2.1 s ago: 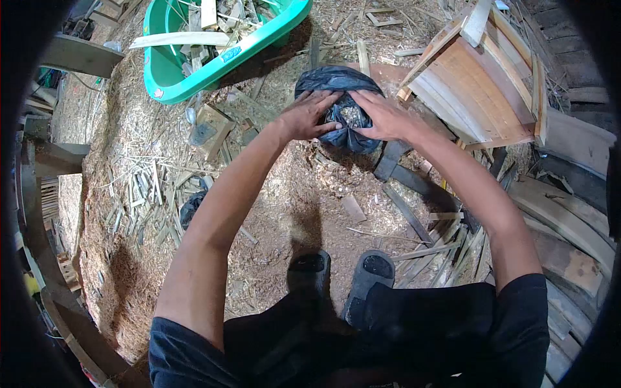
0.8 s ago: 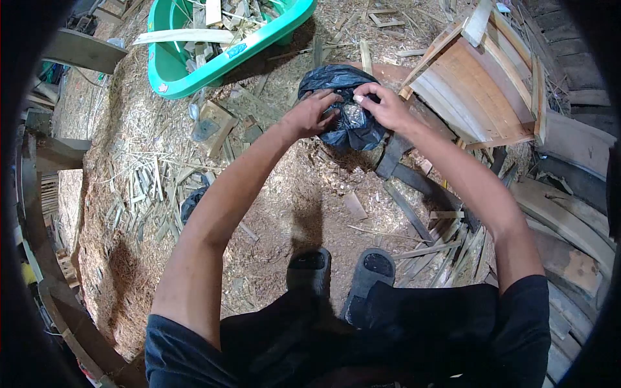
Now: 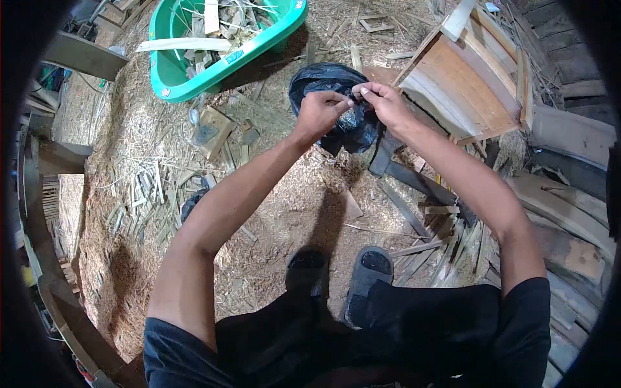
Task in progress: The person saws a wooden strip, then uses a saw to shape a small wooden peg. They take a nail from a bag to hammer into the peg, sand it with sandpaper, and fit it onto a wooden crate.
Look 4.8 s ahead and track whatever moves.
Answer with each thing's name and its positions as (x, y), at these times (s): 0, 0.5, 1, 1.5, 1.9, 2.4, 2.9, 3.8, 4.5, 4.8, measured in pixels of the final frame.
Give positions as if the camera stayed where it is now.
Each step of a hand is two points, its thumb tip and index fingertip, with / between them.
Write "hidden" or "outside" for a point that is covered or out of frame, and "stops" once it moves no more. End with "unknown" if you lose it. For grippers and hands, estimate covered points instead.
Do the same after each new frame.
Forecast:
black plastic bag: (335, 107) (334, 106) (334, 106) (335, 107) (334, 108) (285, 125) (277, 119) (263, 117) stops
left hand: (351, 105)/(345, 105) (348, 115)/(338, 111) (344, 114)/(338, 101) (329, 92)/(327, 91) (316, 97)/(313, 94) (250, 130)/(246, 120) (245, 120)/(244, 115) (384, 96)/(381, 110) (354, 113)/(352, 103) (340, 112)/(342, 110)
right hand: (359, 90)/(353, 90) (363, 100)/(362, 97) (369, 105)/(369, 91) (350, 100)/(342, 80) (364, 100)/(355, 86) (300, 105)/(285, 98) (290, 92)/(282, 86) (407, 123)/(406, 119) (383, 128)/(379, 121) (389, 166)/(397, 150)

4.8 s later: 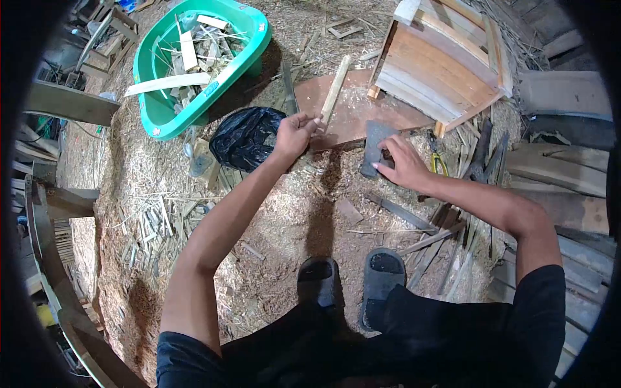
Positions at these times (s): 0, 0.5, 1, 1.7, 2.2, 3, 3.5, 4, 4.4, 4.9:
axe with dark handle: (393, 169) (394, 164) (381, 143) (357, 121) (351, 118) (351, 116) (350, 113) stops
right hand: (377, 165)/(383, 147) (382, 175)/(389, 156) (364, 156)/(372, 133) (344, 132)/(346, 115) (343, 125)/(337, 110) (339, 124)/(338, 111) (337, 119)/(336, 105) stops

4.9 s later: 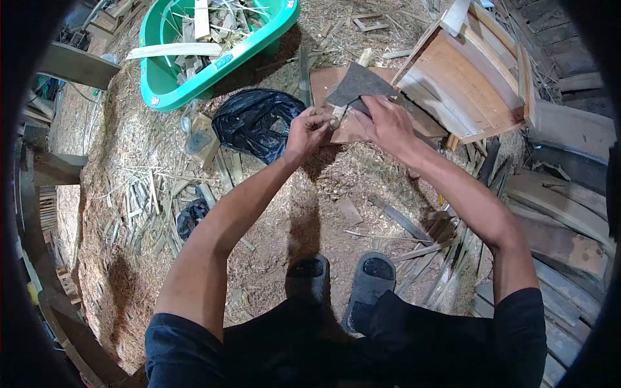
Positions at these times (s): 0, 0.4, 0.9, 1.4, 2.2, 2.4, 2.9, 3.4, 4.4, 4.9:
axe with dark handle: (370, 109) (370, 112) (370, 109) (370, 110) (369, 113) (366, 114) (363, 122) (364, 125) (368, 122) (367, 117)
right hand: (358, 112)/(360, 100) (362, 113)/(360, 99) (358, 110)/(359, 96) (356, 114)/(360, 100) (360, 118)/(360, 103) (354, 119)/(357, 104) (351, 125)/(354, 114) (351, 131)/(352, 117) (356, 125)/(359, 116) (354, 123)/(360, 111)

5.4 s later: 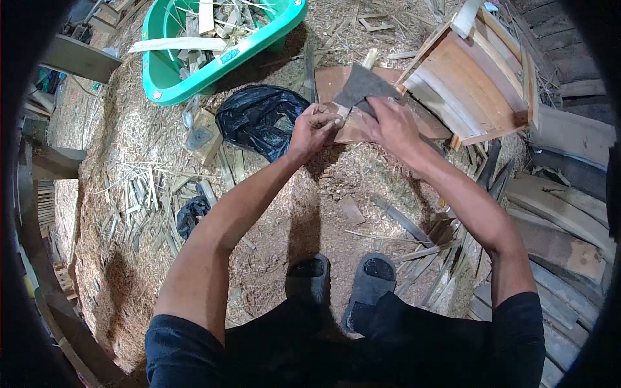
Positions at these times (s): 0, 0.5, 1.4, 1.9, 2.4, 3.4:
axe with dark handle: (376, 111) (382, 112) (393, 168) stops
pale wooden strip: (358, 84) (356, 85) (361, 86) (335, 91) (406, 62) (243, 73)
wooden crate: (467, 75) (467, 75) (467, 75) (467, 75) (462, 69) (390, 53)
left hand: (335, 124)/(338, 118) (330, 123)/(336, 117) (344, 124)/(361, 114) (378, 95)/(378, 82) (460, 30)/(445, 32) (391, 61)/(335, 55)
right hand: (363, 114)/(367, 100) (366, 117)/(372, 101) (386, 141)/(392, 132) (435, 106)/(438, 91) (529, 89)/(515, 91) (475, 39)/(460, 41)

